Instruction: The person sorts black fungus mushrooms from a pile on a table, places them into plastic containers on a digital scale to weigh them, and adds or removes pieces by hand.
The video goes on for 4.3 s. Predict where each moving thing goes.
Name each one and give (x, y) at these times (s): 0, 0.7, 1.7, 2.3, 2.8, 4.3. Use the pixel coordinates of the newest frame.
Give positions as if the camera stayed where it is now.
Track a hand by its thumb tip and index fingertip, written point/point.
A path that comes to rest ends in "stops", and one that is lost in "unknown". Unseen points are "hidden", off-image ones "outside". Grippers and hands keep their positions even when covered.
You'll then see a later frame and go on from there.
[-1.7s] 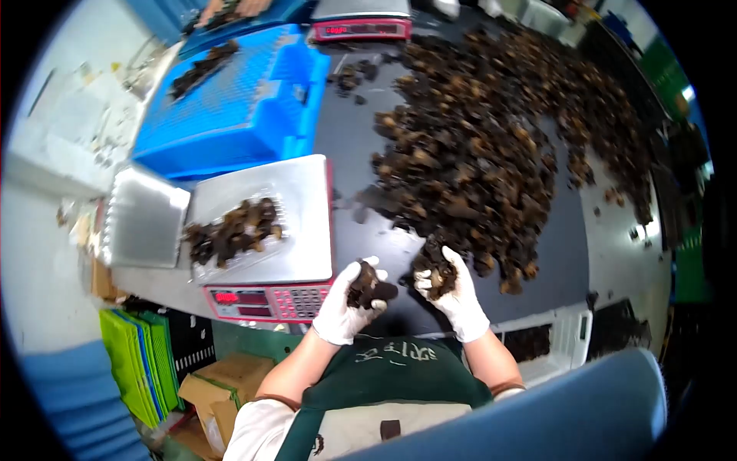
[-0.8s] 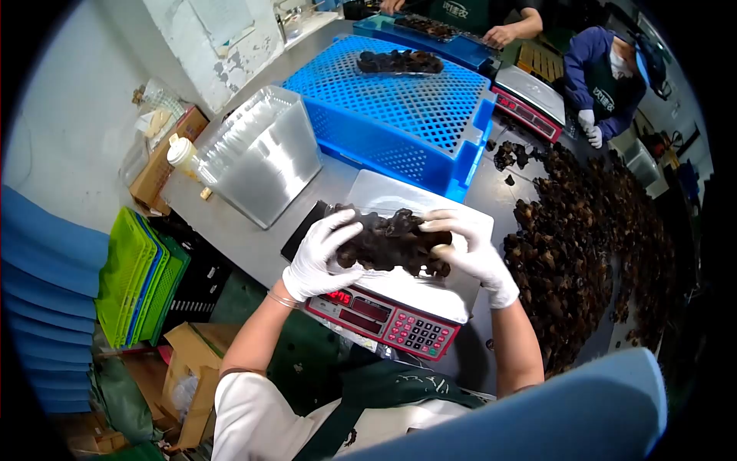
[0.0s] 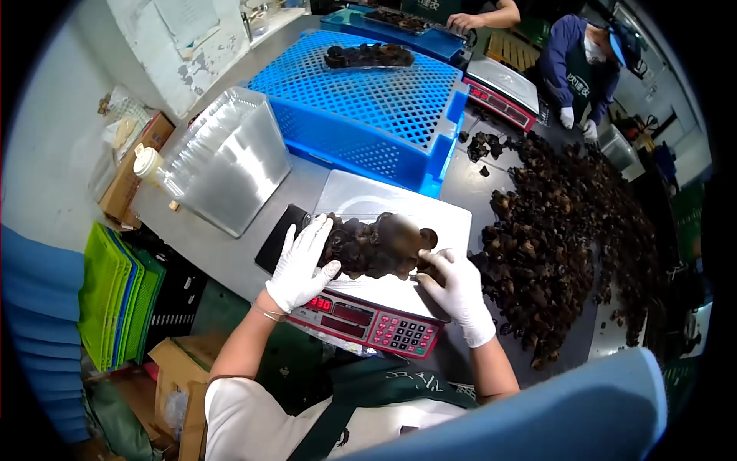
clear plastic tray: (378, 247) (378, 247) (373, 244) (373, 117) (386, 79) (386, 79)
left hand: (337, 267)/(327, 221) (272, 251)/(264, 224) (306, 257)/(306, 236) (322, 132)/(314, 118) (228, 150)/(221, 139) (450, 342)/(459, 329)
right hand: (422, 277)/(424, 254) (418, 281)/(436, 261) (438, 271)/(439, 259) (436, 147)/(434, 141) (479, 246)/(472, 238) (487, 366)/(484, 359)

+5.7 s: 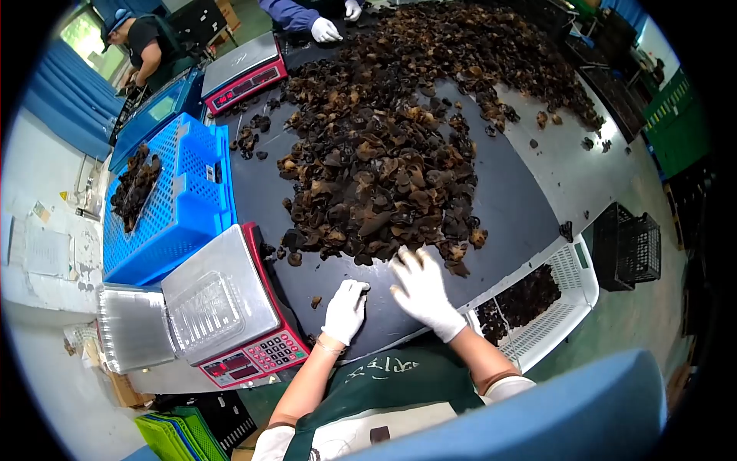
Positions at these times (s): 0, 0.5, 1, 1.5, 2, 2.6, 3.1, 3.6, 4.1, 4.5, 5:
handful of black fungus: hidden (356, 279) (365, 281) (345, 310) (341, 309) (351, 290) (377, 309) (349, 306) (242, 343) (206, 313) (189, 329)
handful of black fungus: hidden hidden hidden hidden hidden hidden hidden (390, 273) (373, 276) (249, 296) (223, 306)
left hand: (363, 297)/(366, 288) (355, 274)/(350, 265) (360, 297)/(369, 287) (345, 318)/(342, 302) (342, 316)/(335, 302) (336, 271)/(332, 263) (376, 320)/(373, 291) (347, 312)/(343, 295) (239, 357)/(234, 331) (203, 319)/(196, 303) (190, 342)/(172, 309)
right hand: (394, 289)/(393, 263) (412, 298)/(411, 275) (393, 301)/(392, 278) (398, 251)/(392, 242) (506, 253)/(501, 247) (398, 316)/(396, 270) (388, 304)/(370, 291) (387, 281)/(383, 270) (356, 284)/(352, 275) (225, 317)/(218, 307) (213, 321)/(199, 302)

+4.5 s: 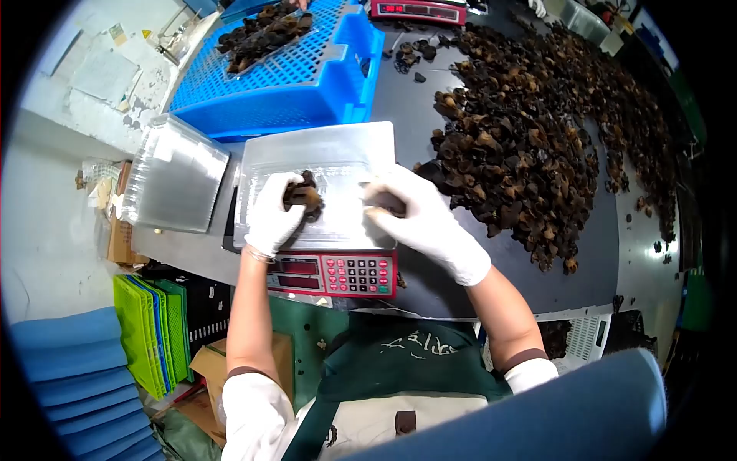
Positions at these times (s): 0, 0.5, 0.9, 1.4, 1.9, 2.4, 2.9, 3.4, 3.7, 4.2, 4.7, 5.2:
handful of black fungus: (303, 197) (273, 206) (278, 208) hidden hidden hidden hidden hidden hidden hidden hidden hidden
handful of black fungus: (386, 203) (340, 199) (335, 201) hidden hidden hidden hidden hidden hidden hidden hidden hidden
piece of black fungus: hidden hidden hidden hidden hidden hidden hidden hidden hidden hidden (486, 260) (497, 326)
left hand: (294, 202)/(297, 181) (263, 222)/(263, 174) (268, 224)/(267, 182) (251, 226)/(241, 195) (261, 247)/(252, 216) (408, 284)/(415, 254) (515, 240)/(527, 214) (491, 266)/(500, 236) (458, 294)/(465, 269) (453, 294)/(453, 263) (476, 276)/(467, 243) (489, 331)/(490, 320)
right hand: (370, 213)/(368, 197) (339, 210)/(333, 180) (396, 290)/(397, 278) (409, 253)/(410, 246) (571, 349)/(581, 343) (510, 254)/(525, 231) (520, 256)/(535, 229) (510, 275)/(528, 245) (486, 304)/(489, 288) (486, 239)/(491, 225) (494, 263)/(498, 257) (489, 336)/(487, 333)

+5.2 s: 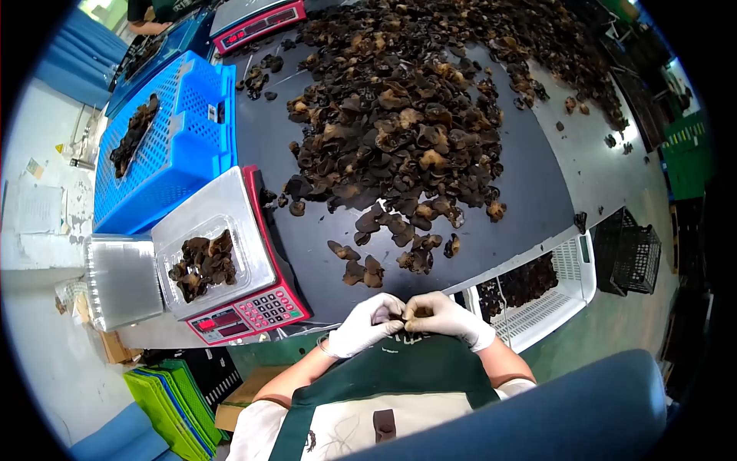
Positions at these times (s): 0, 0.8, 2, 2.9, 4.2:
left hand: (399, 325)/(399, 312) (404, 243)/(414, 224) (359, 254)/(349, 228) (341, 222)/(334, 206) (381, 226)/(374, 202)
right hand: (405, 328)/(405, 324) (511, 266)/(514, 255) (405, 234)/(409, 204) (389, 207)/(389, 208) (412, 240)/(417, 208)

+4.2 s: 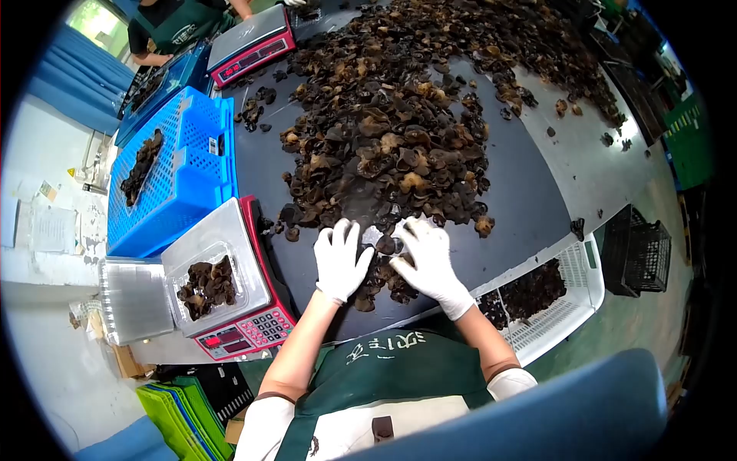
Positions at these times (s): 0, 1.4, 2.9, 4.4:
handful of black fungus: (382, 277) (310, 275) (218, 286) (227, 278)
left hand: (367, 248)/(359, 226) (306, 281)/(272, 263) (205, 314)/(181, 279) (210, 310)/(182, 276)
right hand: (396, 261)/(400, 230) (292, 285)/(277, 269) (203, 304)/(191, 282) (229, 286)/(219, 283)

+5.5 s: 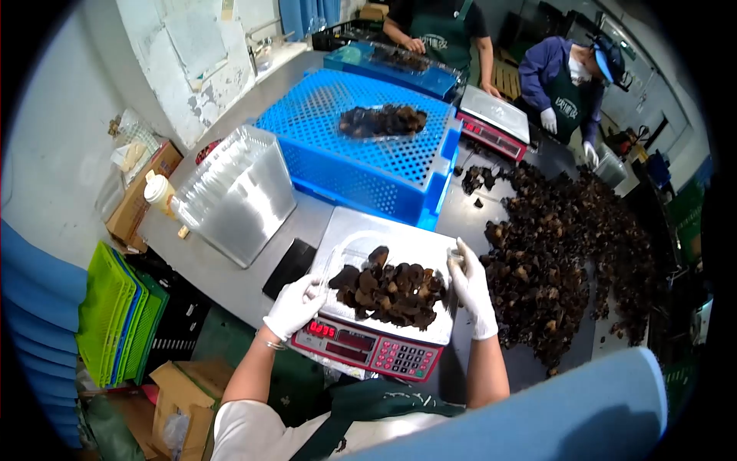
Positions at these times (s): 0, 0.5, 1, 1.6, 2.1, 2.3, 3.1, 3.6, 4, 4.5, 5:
clear plastic tray: (386, 290) (400, 252) (397, 162) (382, 118) stops
clear plastic tray: hidden hidden hidden hidden hidden hidden (408, 295) (431, 294) stops
left hand: (323, 298)/(321, 281) (339, 250)/(341, 240) (346, 172)/(344, 162) (344, 142)/(331, 120) (227, 193)/(224, 194) (222, 187)/(220, 193) (390, 340)/(404, 318) (492, 307)/(488, 285) (497, 327)/(501, 303) (487, 382)/(494, 350) (488, 387)/(496, 350)
right hand: (450, 261)/(459, 242) (462, 271)/(463, 253) (459, 168)/(457, 166) (489, 258)/(482, 251) (495, 346)/(490, 338) (461, 373)/(455, 365) (495, 376)/(495, 366) (510, 349)/(520, 330) (517, 345)/(534, 322) (502, 385)/(519, 362) (496, 393)/(510, 369)

